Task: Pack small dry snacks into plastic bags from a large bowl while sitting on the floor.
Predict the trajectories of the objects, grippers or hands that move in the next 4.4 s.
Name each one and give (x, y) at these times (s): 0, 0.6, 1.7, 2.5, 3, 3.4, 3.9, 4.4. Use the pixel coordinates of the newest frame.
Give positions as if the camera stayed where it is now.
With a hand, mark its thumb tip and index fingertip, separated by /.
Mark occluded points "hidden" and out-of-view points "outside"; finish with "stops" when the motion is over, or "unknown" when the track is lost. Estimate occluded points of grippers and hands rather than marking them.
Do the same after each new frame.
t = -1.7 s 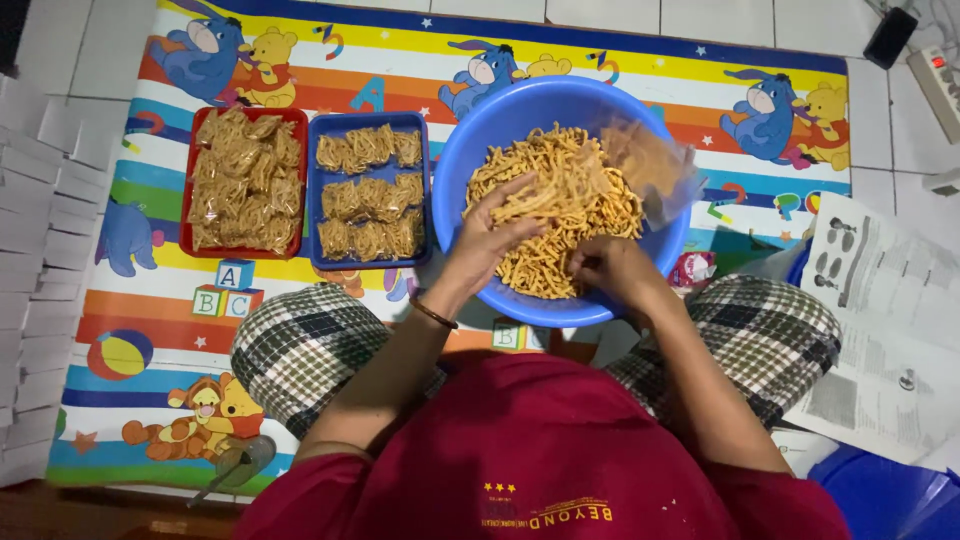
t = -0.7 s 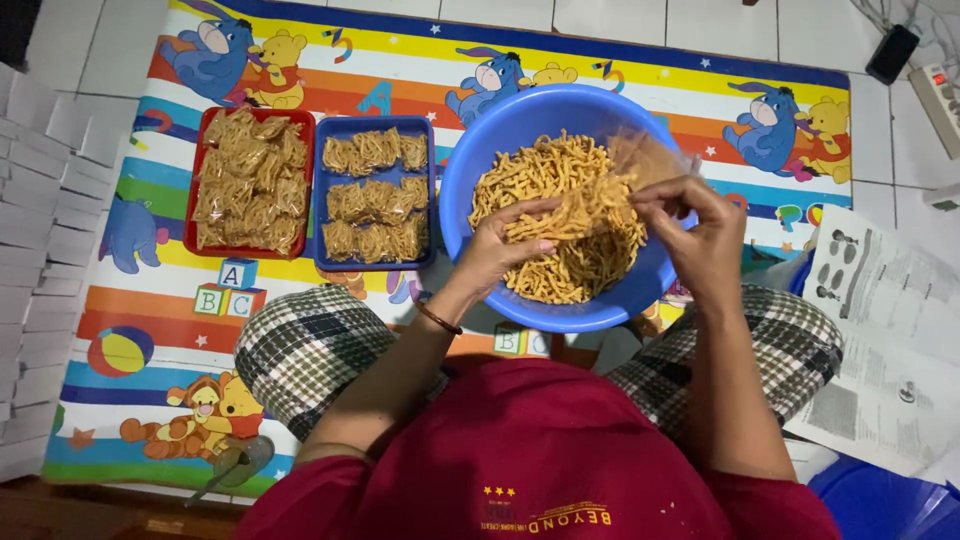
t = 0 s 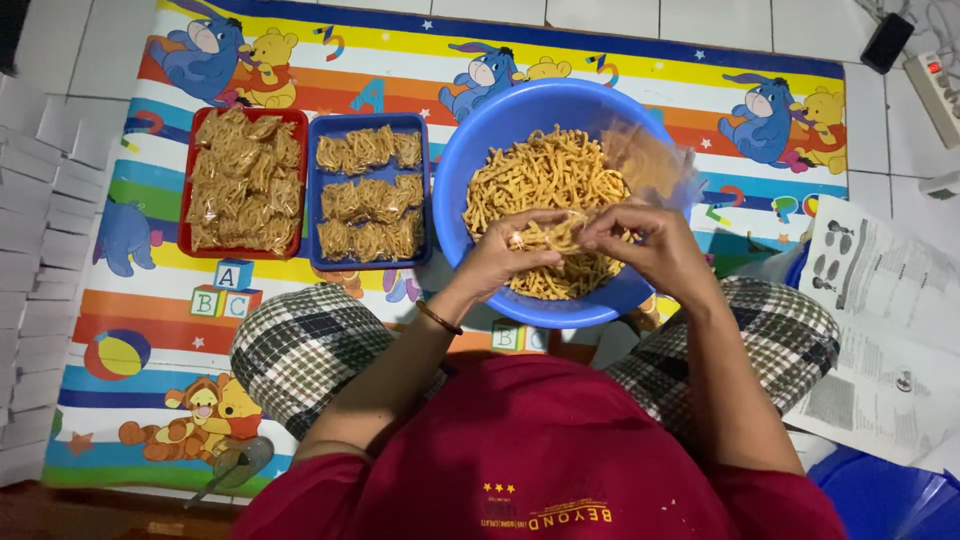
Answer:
small clear plastic bag of snack sticks: (549, 235) (549, 235) (556, 215) (560, 225) (545, 223) (541, 227) (543, 196) (547, 195)
left hand: (555, 257)/(559, 212) (546, 234)/(554, 214) (546, 233)/(544, 197) (555, 255)/(553, 204) (553, 249)/(549, 200) (552, 249)/(551, 204) (508, 203)/(516, 177) (528, 216)/(531, 178)
right hand: (582, 247)/(584, 238) (577, 221)/(572, 204) (619, 232)/(612, 228) (617, 204)/(630, 191) (572, 208)/(583, 196) (568, 220)/(579, 180) (598, 221)/(596, 211) (588, 226)/(597, 216)

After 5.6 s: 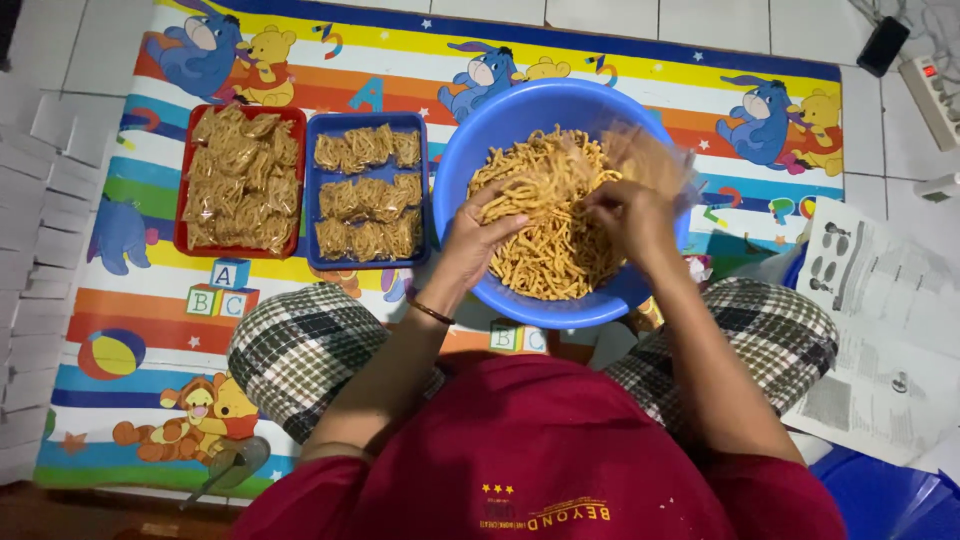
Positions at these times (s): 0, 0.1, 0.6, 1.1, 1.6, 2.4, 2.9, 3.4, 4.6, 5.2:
small clear plastic bag of snack sticks: (540, 185) (540, 185) (541, 196) (557, 206) (544, 222) (538, 220) (540, 194) (550, 197) (531, 178) (526, 176)
left hand: (526, 222)/(514, 180) (523, 220)/(512, 178) (529, 227)/(520, 181) (539, 235)/(534, 188) (547, 250)/(545, 206) (546, 243)/(545, 199) (520, 210)/(516, 187) (538, 226)/(531, 178) (522, 208)/(513, 163) (516, 204)/(506, 161)
right hand: (593, 214)/(593, 205) (584, 223)/(587, 212) (574, 223)/(580, 210) (618, 189)/(623, 175) (575, 217)/(581, 202) (573, 215)/(577, 202) (583, 233)/(590, 221) (614, 202)/(620, 192) (596, 199)/(600, 198) (556, 221)/(556, 204)

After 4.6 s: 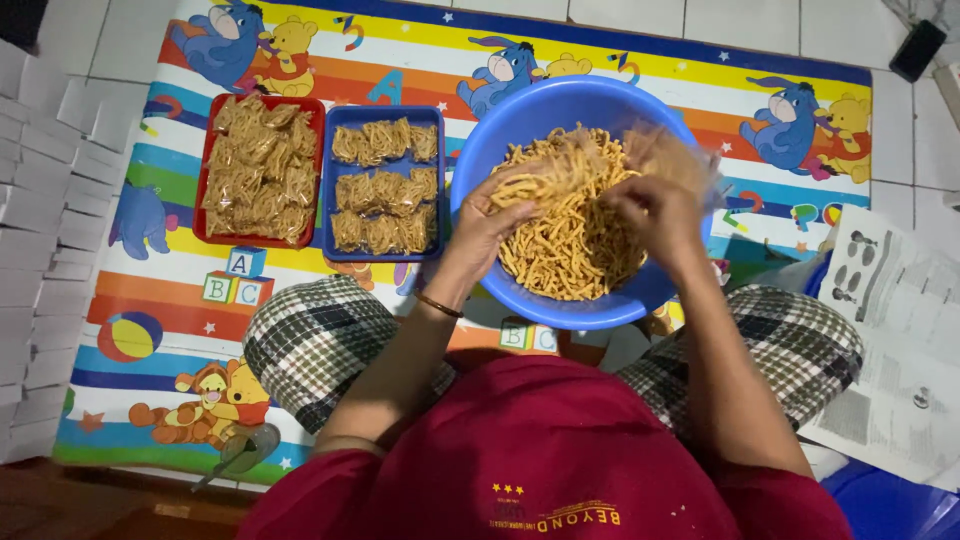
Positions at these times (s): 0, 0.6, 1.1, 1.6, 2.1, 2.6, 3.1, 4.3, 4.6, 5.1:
small clear plastic bag of snack sticks: (546, 177) (541, 175) (555, 189) (550, 209) (557, 208) (550, 211) (537, 177) (555, 210) (551, 212) (543, 214)
left hand: (536, 207)/(529, 162) (530, 203)/(522, 160) (541, 209)/(534, 169) (550, 226)/(544, 186) (556, 227)/(550, 188) (555, 230)/(553, 189) (529, 200)/(520, 166) (555, 230)/(547, 190) stops
right hand: (611, 200)/(614, 199) (569, 221)/(569, 204) (611, 200)/(612, 192) (581, 195)/(590, 182) (599, 187)/(608, 179) (582, 201)/(572, 191) (592, 208)/(592, 199) (591, 193)/(610, 186) (582, 199)/(596, 190) (567, 211)/(583, 200)

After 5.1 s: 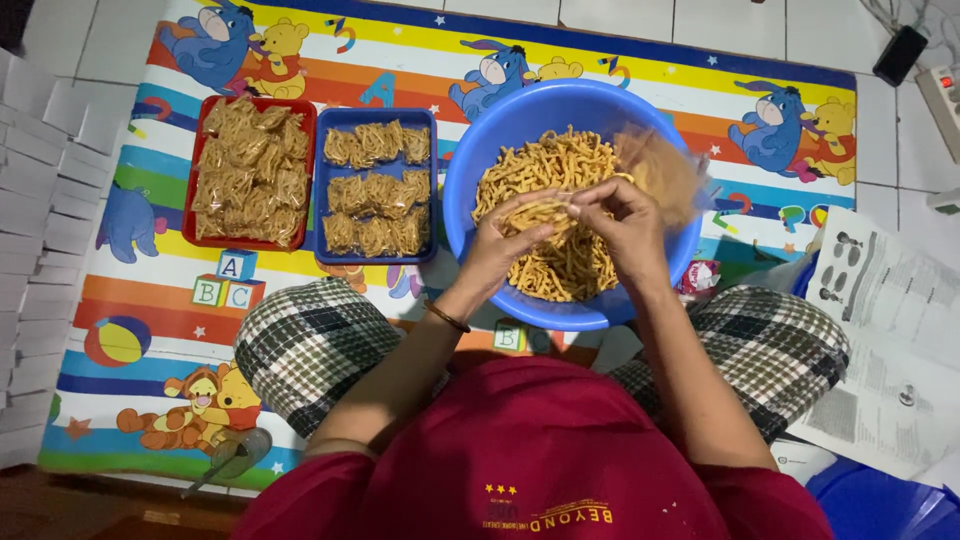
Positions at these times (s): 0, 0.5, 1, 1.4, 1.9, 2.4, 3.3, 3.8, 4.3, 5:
small clear plastic bag of snack sticks: (540, 214) (538, 214) (543, 187) (549, 201) (549, 199) (562, 215) (542, 224) (546, 225) (548, 222) (533, 185)
left hand: (554, 227)/(550, 188) (551, 236)/(547, 191) (537, 216)/(527, 171) (543, 227)/(536, 186) (542, 230)/(532, 184) (554, 244)/(545, 197) (560, 241)/(558, 185) (520, 201)/(554, 211) (525, 205)/(541, 191) (497, 185)/(503, 170)
right hand: (564, 212)/(580, 201) (563, 205)/(585, 188) (573, 241)/(577, 224) (589, 236)/(588, 224) (599, 231)/(594, 222) (615, 205)/(616, 190) (587, 189)/(576, 206) (584, 228)/(581, 223) (580, 232)/(581, 215) (600, 220)/(598, 210)

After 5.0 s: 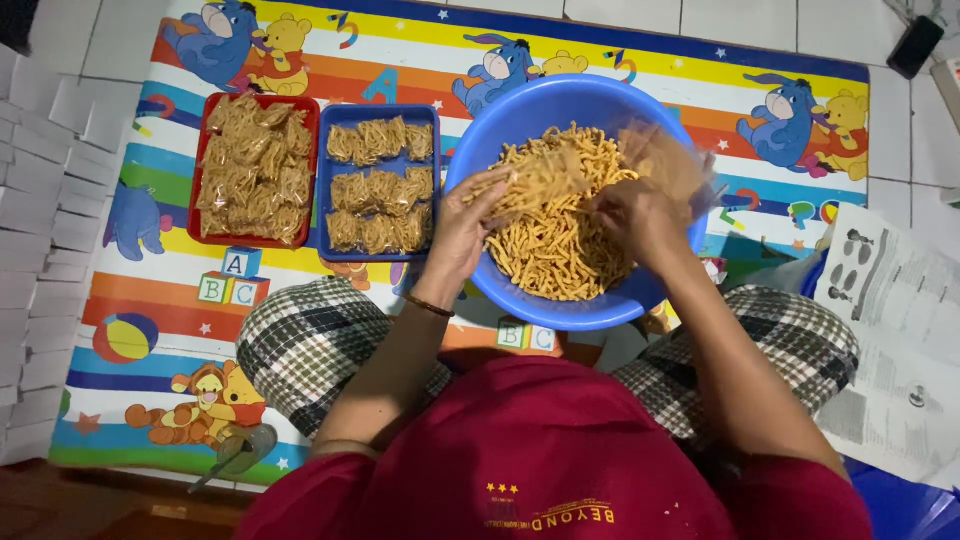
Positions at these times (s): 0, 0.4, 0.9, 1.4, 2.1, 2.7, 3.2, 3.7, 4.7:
small clear plastic bag of snack sticks: (534, 183) (501, 178) (521, 175) (529, 183) (539, 212) (529, 212) (525, 211) (527, 215) (534, 199)
left hand: (498, 184)/(503, 169) (456, 171)/(476, 156) (498, 190)/(495, 166) (516, 210)/(504, 172) (536, 230)/(528, 191) (533, 230)/(525, 192) (539, 234)/(525, 186) (539, 231)/(531, 188) (527, 213)/(520, 184)
right hand: (601, 219)/(600, 208) (599, 198)/(599, 184) (596, 186)/(586, 183) (637, 170)/(639, 153) (578, 201)/(578, 187) (564, 196)/(561, 183) (560, 221)/(561, 188) (570, 207)/(563, 191) (580, 224)/(580, 210)

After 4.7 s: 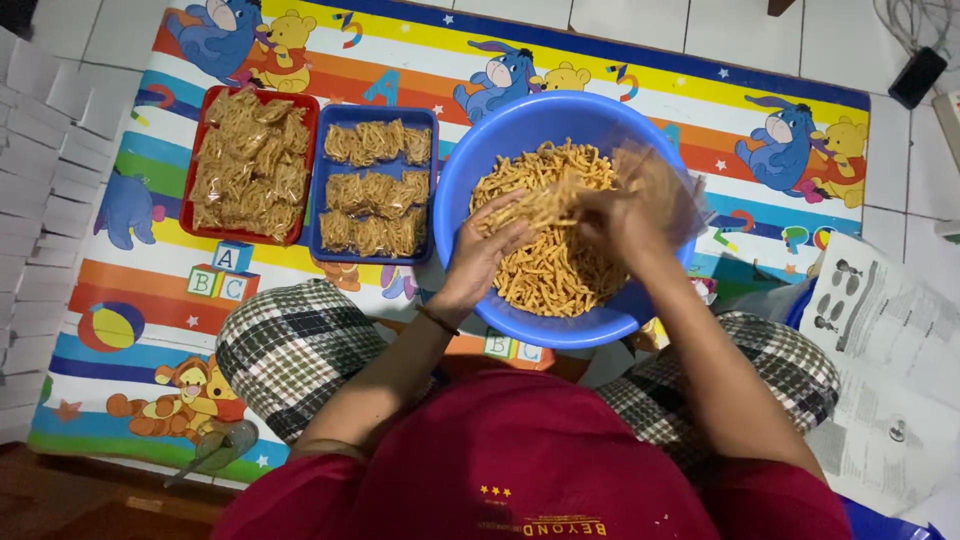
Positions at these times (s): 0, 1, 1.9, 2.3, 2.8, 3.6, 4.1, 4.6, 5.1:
small clear plastic bag of snack sticks: (537, 207) (536, 234) (541, 195) (541, 194) (548, 213) (539, 225) stops
left hand: (529, 221)/(523, 191) (543, 235)/(544, 206) (530, 227)/(525, 185) (534, 233)/(526, 187) (539, 236)/(536, 194) (543, 235)/(544, 202) (536, 239)/(536, 203) stops
right hand: (583, 232)/(583, 218) (565, 221)/(571, 211) (568, 234)/(562, 233) (569, 250)/(568, 237) (619, 192)/(624, 175) (563, 203)/(588, 176) (567, 196)/(586, 167) (566, 201)/(575, 174) (558, 208)/(575, 166)

